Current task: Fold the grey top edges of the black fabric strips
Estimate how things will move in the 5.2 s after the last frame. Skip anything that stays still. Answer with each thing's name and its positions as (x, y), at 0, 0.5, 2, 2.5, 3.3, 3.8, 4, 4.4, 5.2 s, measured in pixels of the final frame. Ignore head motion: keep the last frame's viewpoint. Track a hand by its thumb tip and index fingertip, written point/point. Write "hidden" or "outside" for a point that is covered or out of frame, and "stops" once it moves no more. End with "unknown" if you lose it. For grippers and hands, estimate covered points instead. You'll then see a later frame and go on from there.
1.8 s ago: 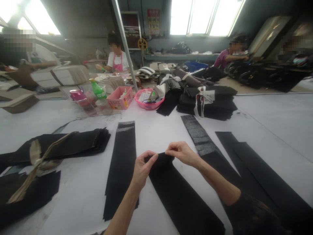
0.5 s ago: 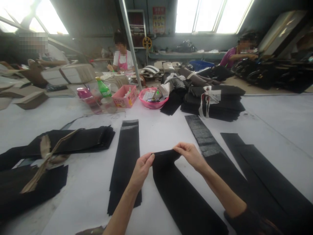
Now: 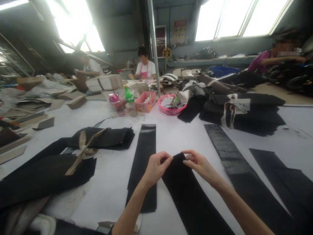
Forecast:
black fabric strip with folded ends: (192, 199) (178, 176) (177, 124) stops
black fabric strip with grey edge: (144, 166) (144, 166) (144, 166) (145, 169) (138, 177) (139, 168) (139, 169) (143, 181) (146, 192)
black fabric strip with grey edge: (149, 126) (149, 126) (149, 126) (147, 127) (145, 136) (146, 137) (147, 136) (149, 141) (159, 138)
left hand: (173, 158)/(173, 163) (153, 143)/(153, 144) (144, 157)/(144, 151) (142, 158)/(137, 152) (138, 176)/(137, 168) (136, 180)/(136, 172) (137, 180)/(138, 171) (142, 187)/(144, 176) (147, 160)/(149, 156)
right hand: (183, 162)/(181, 156) (213, 213)/(213, 212) (199, 178)/(193, 173) (184, 187)/(178, 181) (160, 141)/(157, 139) (160, 134)/(158, 131) (158, 144)/(157, 142) (154, 150)/(156, 148) (165, 154)/(165, 151)

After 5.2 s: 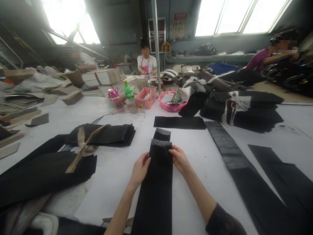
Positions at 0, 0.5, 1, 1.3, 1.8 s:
black fabric strip with grey edge: (157, 189) (163, 173) (177, 182) (174, 192) (172, 191)
black fabric strip with grey edge: (162, 135) (169, 137) (149, 181) (146, 184) (142, 173)
left hand: (152, 157)/(152, 153) (154, 159)/(154, 156) (149, 155)/(149, 157) (142, 153)/(141, 154) (138, 150)/(136, 147)
right hand: (170, 150)/(169, 148) (171, 149)/(171, 146) (188, 149)/(187, 143) (190, 154)/(191, 150) (191, 161)/(197, 155)

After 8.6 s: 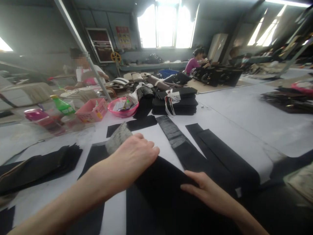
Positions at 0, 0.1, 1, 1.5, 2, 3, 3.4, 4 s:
black fabric strips with wide grey end: (164, 183) (174, 185) (182, 181) (181, 179) (178, 172) (178, 176) (181, 177) (175, 172)
left hand: (151, 160)/(153, 163) (160, 155)/(163, 158) (168, 156)/(174, 149) (169, 172)/(171, 162) (167, 170)/(169, 162) (162, 173)/(160, 172) (163, 175)/(164, 172) (160, 176)/(162, 171)
right hand: (183, 185)/(180, 188) (189, 179)/(184, 180) (189, 174)/(188, 172) (189, 173)/(188, 166) (189, 172)/(187, 167) (187, 166)/(186, 163) (186, 165)/(184, 165) (179, 167)/(181, 164)

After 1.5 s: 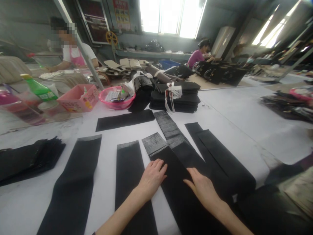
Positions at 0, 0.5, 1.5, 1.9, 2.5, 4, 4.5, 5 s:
black fabric strips with wide grey end: (177, 184) (175, 176) (174, 181) (178, 183) (171, 176) (212, 154) (217, 158) (218, 160)
left hand: (165, 175)/(168, 165) (163, 173)/(166, 164) (157, 177)/(156, 176) (158, 180)/(159, 177) (155, 180)/(157, 175) (151, 181)/(156, 175) (153, 182)/(155, 176) (154, 183)/(155, 176)
right hand: (187, 178)/(186, 170) (187, 176)/(185, 171) (186, 171)/(184, 166) (185, 170)/(182, 169) (176, 171)/(179, 167) (220, 153)/(221, 150) (234, 166)/(240, 164) (240, 177)/(251, 171)

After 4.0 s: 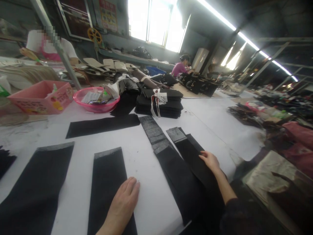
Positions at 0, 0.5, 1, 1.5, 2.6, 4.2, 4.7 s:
black fabric strip with thin grey edge: hidden hidden hidden hidden hidden (212, 166) (203, 166)
left hand: (134, 191)/(139, 184) (136, 192)/(139, 185) (137, 193)/(139, 186) (136, 193)/(139, 185) (137, 193)/(139, 185) (190, 162)/(185, 151) (195, 167)/(188, 149)
right hand: (200, 155)/(200, 153) (210, 167)/(215, 164) (215, 176)/(223, 170) (212, 181)/(205, 168) (204, 171)/(204, 170) (223, 151)/(223, 151) unknown

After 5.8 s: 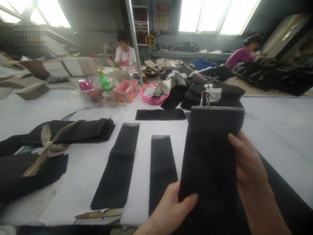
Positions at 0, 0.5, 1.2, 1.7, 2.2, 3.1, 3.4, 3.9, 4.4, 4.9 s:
black fabric strip with thin grey edge: (211, 173) (172, 184) (165, 170) (164, 165) (164, 162) (164, 159) stops
left hand: (201, 196)/(206, 189) (172, 210)/(171, 194) (155, 145)/(154, 149) (154, 141)/(152, 146) (154, 139)/(152, 146) stops
right hand: (227, 134)/(223, 125) (174, 145)/(176, 144) (170, 142)/(170, 145) (170, 139)/(171, 144) (171, 137)/(172, 142) stops

